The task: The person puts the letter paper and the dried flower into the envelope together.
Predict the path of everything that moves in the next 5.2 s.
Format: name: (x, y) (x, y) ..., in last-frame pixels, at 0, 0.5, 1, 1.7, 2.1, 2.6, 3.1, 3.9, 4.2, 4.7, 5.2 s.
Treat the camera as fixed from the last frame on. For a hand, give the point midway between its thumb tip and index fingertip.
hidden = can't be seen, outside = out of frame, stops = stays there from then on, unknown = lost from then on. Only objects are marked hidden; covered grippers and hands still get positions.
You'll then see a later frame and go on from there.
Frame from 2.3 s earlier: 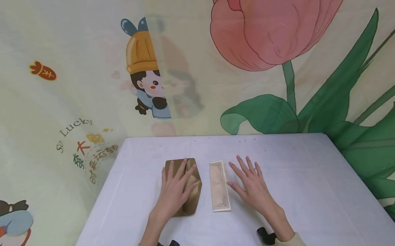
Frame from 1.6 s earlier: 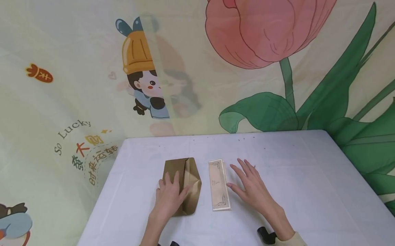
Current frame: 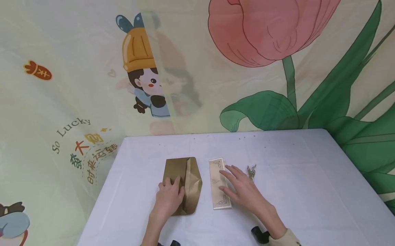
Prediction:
left hand: (179, 184) (179, 184) (179, 184) (179, 184) (179, 184) (179, 183) (179, 184) (183, 188) (183, 191) (185, 203) (184, 204)
right hand: (219, 181) (213, 183) (205, 187) (196, 192) (191, 196) (188, 199) stops

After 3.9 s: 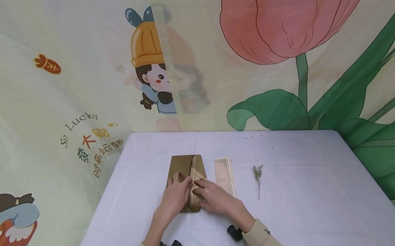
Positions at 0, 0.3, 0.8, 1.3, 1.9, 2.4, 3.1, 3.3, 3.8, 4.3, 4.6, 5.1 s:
left hand: (188, 186) (188, 189) (190, 202) stops
right hand: (194, 199) (194, 199) (194, 199) (194, 199) (195, 199) (202, 191) (212, 186) (216, 184) (223, 182) stops

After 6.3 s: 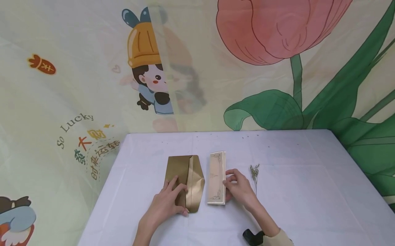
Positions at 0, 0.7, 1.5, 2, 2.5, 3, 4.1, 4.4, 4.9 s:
cream folded letter paper: (217, 178) (206, 180) (198, 182) (195, 182) (193, 182) (192, 182) stops
right hand: (222, 179) (211, 180) (203, 182) (200, 183) (197, 183) (195, 184) (192, 185) stops

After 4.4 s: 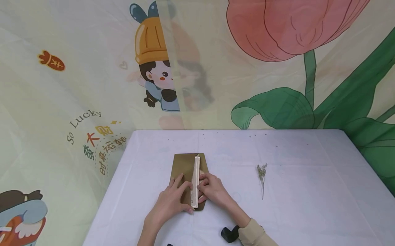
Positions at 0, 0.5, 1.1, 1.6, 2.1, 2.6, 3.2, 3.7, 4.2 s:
right hand: (196, 184) (195, 184) (193, 184) (192, 183) (192, 184) (190, 185) (197, 187) (204, 182) (216, 174)

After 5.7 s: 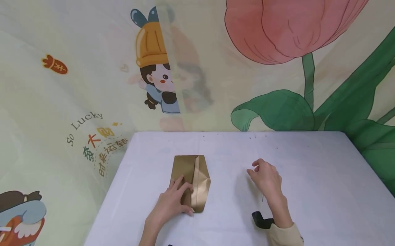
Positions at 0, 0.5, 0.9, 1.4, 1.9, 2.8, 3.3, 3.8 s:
dried flower sprig: (262, 179) (262, 179) (263, 175) (263, 180) (261, 178) (257, 174) (248, 173) (240, 173)
right hand: (250, 170) (261, 173) (262, 174) (261, 185) (262, 182) (259, 176) (248, 175) (241, 175)

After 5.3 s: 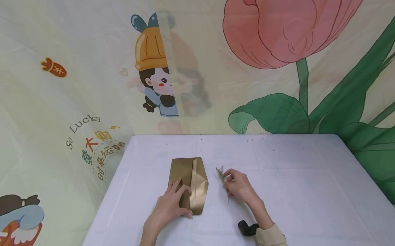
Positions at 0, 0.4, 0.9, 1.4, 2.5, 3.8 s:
dried flower sprig: (222, 179) (221, 180) (215, 180) (209, 181) (199, 182) (192, 182)
right hand: (223, 181) (220, 182) (215, 183) (208, 183) (199, 185) (190, 184)

